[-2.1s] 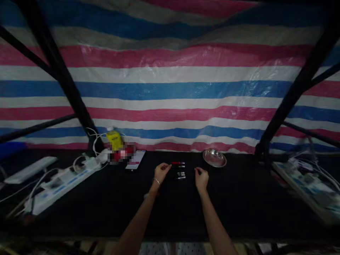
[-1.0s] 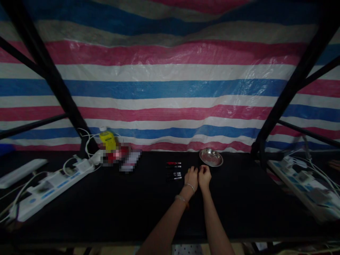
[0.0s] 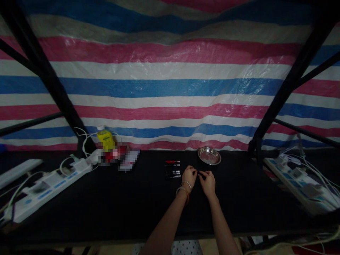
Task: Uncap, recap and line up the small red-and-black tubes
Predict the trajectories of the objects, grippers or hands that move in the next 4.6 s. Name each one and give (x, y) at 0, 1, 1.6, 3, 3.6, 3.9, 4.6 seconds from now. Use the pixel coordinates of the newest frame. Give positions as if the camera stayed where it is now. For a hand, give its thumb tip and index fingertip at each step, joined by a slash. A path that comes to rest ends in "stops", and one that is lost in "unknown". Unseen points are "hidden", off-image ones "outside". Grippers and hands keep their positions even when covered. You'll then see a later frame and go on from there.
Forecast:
left hand: (196, 171)/(198, 172) (195, 172)/(198, 173) (195, 172)/(198, 173) (196, 169)/(198, 168) (196, 172)/(195, 162) (181, 170)/(177, 164) (168, 171)/(163, 165)
right hand: (199, 175)/(199, 171) (198, 170)/(198, 169) (200, 168)/(200, 168) (198, 165)/(200, 167) (197, 165)/(198, 165) (196, 165)/(197, 165) (182, 164)/(184, 162)

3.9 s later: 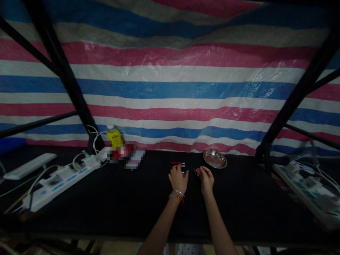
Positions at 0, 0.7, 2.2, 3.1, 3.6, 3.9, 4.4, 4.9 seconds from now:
left hand: (186, 172)/(182, 166) (173, 171)/(169, 165) (175, 171)/(177, 166) (169, 170)/(171, 168) (169, 171)/(170, 168) (171, 169)/(171, 167) (185, 182)/(183, 174) (184, 181)/(183, 175)
right hand: (201, 167)/(203, 167) (188, 165)/(189, 164) (186, 167)/(187, 165) (185, 166)/(185, 166) (186, 169)/(184, 169) (195, 168)/(194, 166) (194, 174)/(196, 170) (196, 173)/(194, 172)

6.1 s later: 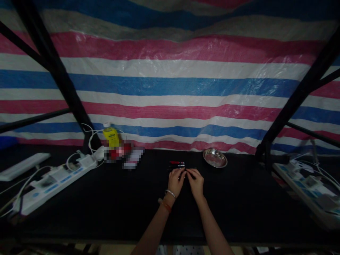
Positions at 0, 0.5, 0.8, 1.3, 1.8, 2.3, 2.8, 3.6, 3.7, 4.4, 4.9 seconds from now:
left hand: (184, 173)/(186, 169) (180, 170)/(180, 169) (179, 170)/(180, 169) (180, 171)/(181, 170) (179, 171)/(181, 169) (180, 171)/(180, 170) (180, 170)/(180, 169) (177, 172)/(178, 170) (176, 174)/(177, 171) (176, 173)/(175, 173) (176, 174)/(175, 175)
right hand: (188, 172)/(186, 169) (185, 173)/(183, 168) (185, 173)/(183, 169) (185, 173)/(183, 169) (185, 174)/(182, 170) (185, 174)/(182, 170) (185, 173)/(184, 170) (188, 172)/(187, 165) (189, 171)/(190, 163) (193, 170)/(197, 164) (194, 169)/(194, 168)

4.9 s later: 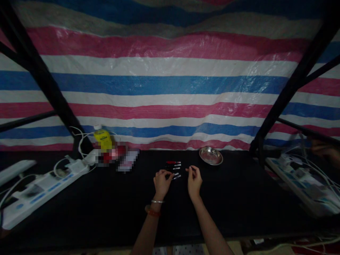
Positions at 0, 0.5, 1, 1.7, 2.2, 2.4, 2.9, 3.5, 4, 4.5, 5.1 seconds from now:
black pen-like tube with silver end: (174, 174) (170, 167) (175, 169) (174, 167) (177, 170) (178, 171) (178, 170) (181, 167) (177, 170) stops
left hand: (173, 174)/(172, 175) (169, 167)/(169, 167) (176, 171)/(176, 169) (175, 170)/(175, 167) (178, 173)/(178, 169) (179, 174)/(178, 170) (178, 171)/(179, 171) (175, 170)/(174, 168) (168, 170)/(168, 169) (165, 173)/(168, 171) (175, 176)/(175, 174)
right hand: (190, 168)/(190, 167) (191, 167)/(191, 165) (193, 166)/(195, 166) (199, 165)/(200, 163) (189, 167)/(190, 166) (187, 167)/(188, 166) (182, 171)/(183, 169) (189, 167)/(189, 165) (184, 170)/(184, 168) (183, 174)/(181, 171) (190, 173)/(187, 169)

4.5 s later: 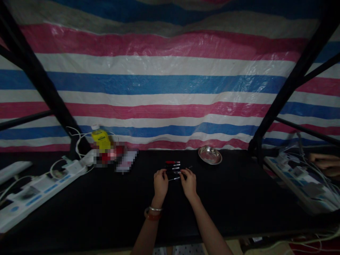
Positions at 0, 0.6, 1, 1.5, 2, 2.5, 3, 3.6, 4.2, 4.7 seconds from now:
black pen-like tube with silver end: (174, 178) (174, 178) (176, 178) (176, 176) (177, 177) (177, 176) (177, 176) (175, 171) (175, 172) (180, 175)
left hand: (164, 173)/(167, 171) (174, 176)/(174, 174) (178, 177)/(176, 174) (176, 178)/(178, 175) (177, 178)/(178, 174) (178, 177)/(178, 174) (177, 176)/(178, 173) (175, 172)/(175, 166) (173, 172)/(176, 171) (179, 175)/(182, 175)
right hand: (182, 174)/(180, 171) (189, 173)/(187, 168) (191, 173)/(192, 170) (191, 171)/(191, 166) (186, 170)/(187, 165) (188, 167)/(187, 167) (188, 167)/(189, 169) (180, 172)/(178, 170) (177, 175)/(173, 172) (187, 166)/(184, 167)

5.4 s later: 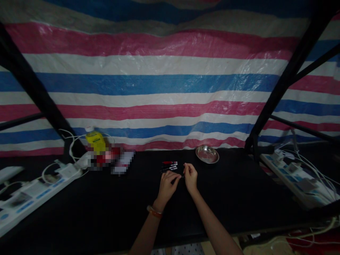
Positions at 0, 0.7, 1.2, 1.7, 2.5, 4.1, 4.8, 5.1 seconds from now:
black pen-like tube with silver end: (177, 176) (177, 177) (178, 176) (174, 177) (171, 170) (178, 175) (179, 180) (179, 178)
left hand: (180, 177)/(182, 177) (181, 179)/(183, 179) (182, 178)/(182, 178) (175, 177)/(174, 176) (173, 173)/(174, 173) (177, 177)/(180, 174) (181, 181)/(184, 179) (182, 181)/(185, 177)
right hand: (186, 164)/(183, 167) (186, 165)/(183, 167) (181, 165)/(179, 168) (188, 165)/(186, 164) (188, 165)/(185, 164) (180, 171)/(178, 168) (183, 166)/(180, 166) (184, 167)/(179, 165)

